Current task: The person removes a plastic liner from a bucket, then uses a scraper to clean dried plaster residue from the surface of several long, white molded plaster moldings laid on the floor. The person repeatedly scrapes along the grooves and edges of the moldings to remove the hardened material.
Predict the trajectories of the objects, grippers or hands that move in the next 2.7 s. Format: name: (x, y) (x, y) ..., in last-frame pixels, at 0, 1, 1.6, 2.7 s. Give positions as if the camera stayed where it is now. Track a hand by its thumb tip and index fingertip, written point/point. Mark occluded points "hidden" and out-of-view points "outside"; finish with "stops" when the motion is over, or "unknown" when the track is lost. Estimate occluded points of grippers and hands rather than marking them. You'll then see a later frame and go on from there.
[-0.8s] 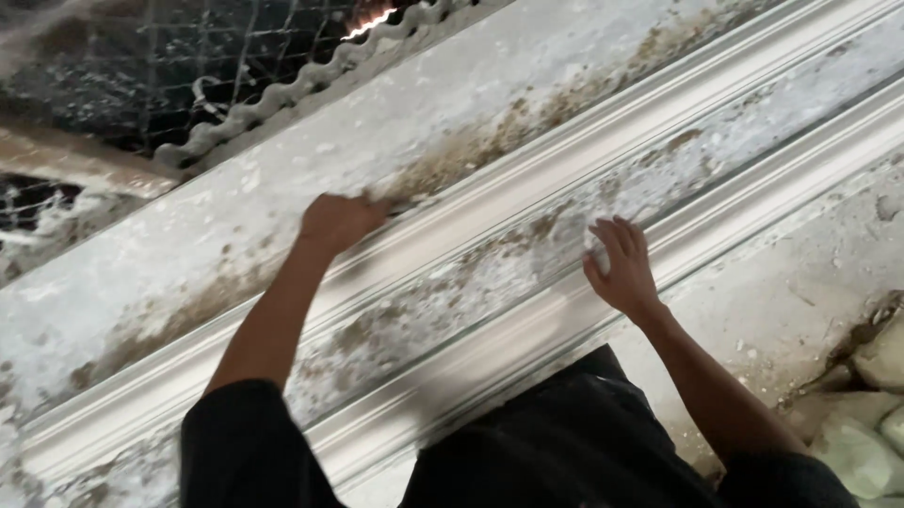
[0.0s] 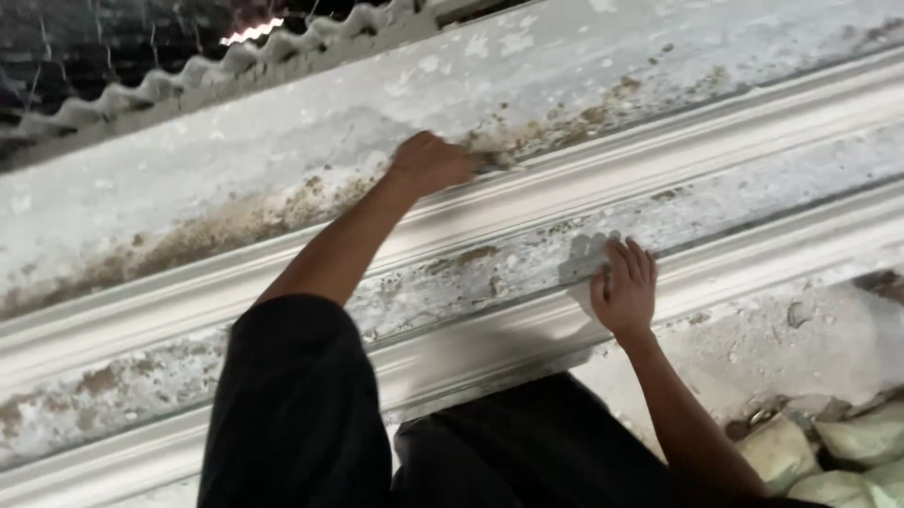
small metal scraper: (487, 161) (730, 123) (833, 81) outside
left hand: (463, 175)/(455, 175) (709, 120)/(684, 123) (800, 87)/(797, 87) outside
right hand: (600, 268)/(607, 245) (840, 237)/(852, 215) (855, 190)/(865, 166) (833, 195)/(838, 173)

